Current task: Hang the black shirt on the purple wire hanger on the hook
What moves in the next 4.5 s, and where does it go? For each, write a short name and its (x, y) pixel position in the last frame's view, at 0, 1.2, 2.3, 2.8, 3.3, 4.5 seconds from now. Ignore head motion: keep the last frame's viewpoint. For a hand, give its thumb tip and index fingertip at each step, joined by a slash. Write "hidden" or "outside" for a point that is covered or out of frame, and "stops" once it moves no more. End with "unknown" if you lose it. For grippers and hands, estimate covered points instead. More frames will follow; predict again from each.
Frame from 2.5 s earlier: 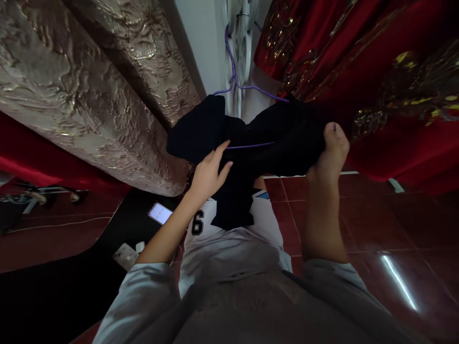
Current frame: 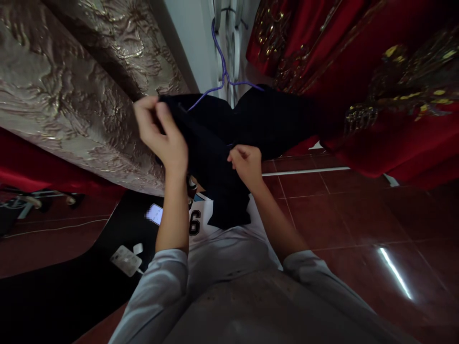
black shirt: (229, 143) (247, 152) (261, 175) (257, 179) (234, 178) (232, 165)
left hand: (160, 109)/(166, 107) (261, 160)/(265, 162) (278, 154)/(276, 160) (248, 170)/(253, 172) (214, 162)/(216, 158) (168, 137)/(177, 129)

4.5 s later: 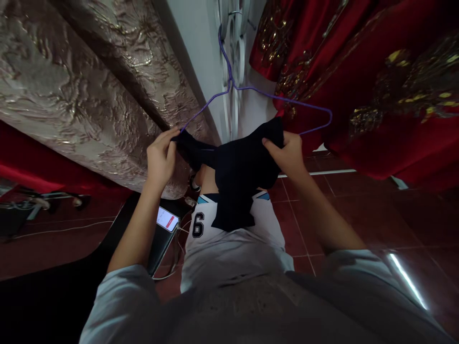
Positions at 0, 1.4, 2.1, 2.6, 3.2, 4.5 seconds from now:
black shirt: (237, 167) (234, 163) (247, 148) (252, 137) (252, 129) (229, 145)
purple wire hanger: (235, 103) (235, 103) (226, 88) (226, 87) (207, 82) (248, 88)
left hand: (174, 140)/(182, 133) (170, 126)/(180, 115) (183, 102)/(188, 98) (194, 117)/(192, 117) (189, 114)/(194, 110) (197, 156)/(190, 148)
right hand: (264, 139)/(277, 147) (266, 140)/(280, 147) (304, 111)/(305, 120) unknown

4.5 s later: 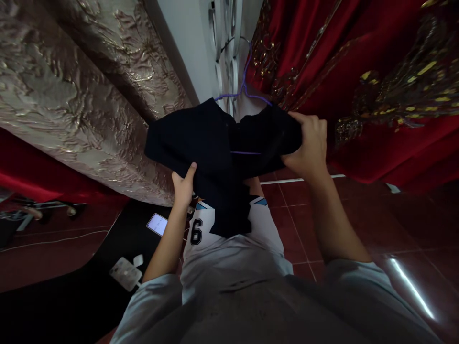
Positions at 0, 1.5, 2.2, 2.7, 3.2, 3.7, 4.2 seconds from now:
black shirt: (226, 153) (231, 151) (230, 157) (227, 157) (234, 162) (236, 161) (250, 167)
purple wire hanger: (242, 103) (236, 112) stops
left hand: (195, 164)/(189, 156) (230, 188)/(232, 190) (229, 159)/(225, 147) (152, 128)/(161, 124) (185, 139)/(170, 128) (170, 153)/(181, 159) (223, 172)/(223, 176)
right hand: (280, 147)/(287, 115) (229, 185)/(230, 194) (238, 128)/(239, 147) (227, 163)/(230, 174) (247, 175)/(248, 185) (243, 175)/(245, 186) (257, 171)/(260, 180)

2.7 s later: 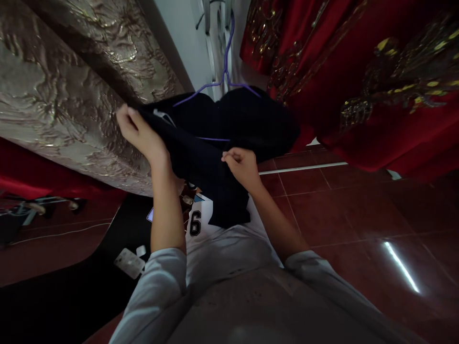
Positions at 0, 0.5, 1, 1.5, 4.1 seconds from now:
black shirt: (222, 148) (229, 154) (232, 153) (247, 158) (231, 178)
left hand: (139, 119)/(149, 115) (176, 130)/(159, 118) (162, 146)/(174, 152) (219, 165)/(220, 168) (210, 196)/(200, 190)
right hand: (223, 155)/(226, 166) (244, 167)/(246, 177) (240, 167)/(242, 178) (255, 162)/(258, 172) (253, 132)/(258, 139)

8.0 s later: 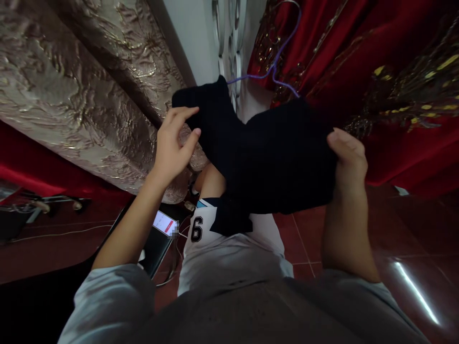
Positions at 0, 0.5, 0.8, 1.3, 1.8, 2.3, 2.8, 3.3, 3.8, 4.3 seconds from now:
black shirt: (262, 158) (218, 211) (200, 187) (207, 178) (234, 159) (238, 153) (238, 155) (228, 156) (232, 159) (247, 157)
purple wire hanger: (273, 84) (201, 165) (169, 150) (188, 125) (229, 108) stops
left hand: (205, 130)/(202, 114) (215, 181)/(220, 182) (172, 158)/(176, 166) (157, 132)/(157, 122) (220, 175)/(222, 165) (232, 184)/(226, 175) (234, 189)/(231, 188) (232, 180)/(229, 183) (220, 129)/(221, 130) (211, 160)/(211, 166)
right hand: (323, 136)/(320, 141) (251, 187)/(245, 172) (249, 155)/(247, 147) (276, 106)/(272, 121) (321, 132)/(321, 132) (238, 173)/(240, 191) (229, 187)/(227, 196) (233, 122)/(231, 139) (233, 140)/(232, 155) (247, 170)/(243, 176)

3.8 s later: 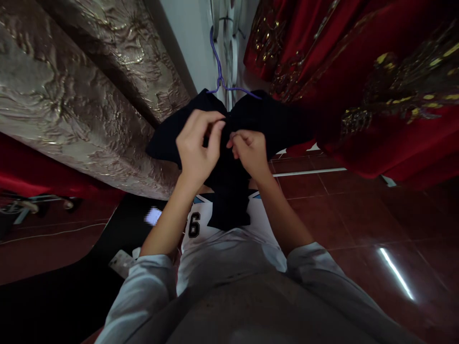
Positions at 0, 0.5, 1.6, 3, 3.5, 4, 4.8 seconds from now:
black shirt: (229, 153) (245, 151) (236, 179) (230, 166) (215, 171) (212, 167) (237, 155)
left hand: (216, 120)/(217, 121) (207, 154)/(207, 160) (211, 172)/(210, 171) (169, 140)/(169, 147) (157, 148)/(159, 153) (149, 130)/(152, 133) (172, 109)/(177, 105)
right hand: (230, 132)/(229, 148) (244, 164)/(240, 170) (245, 150)/(258, 157) (269, 132)/(279, 141) (218, 131)/(220, 141) (236, 140)/(249, 149) (297, 120)/(294, 129)

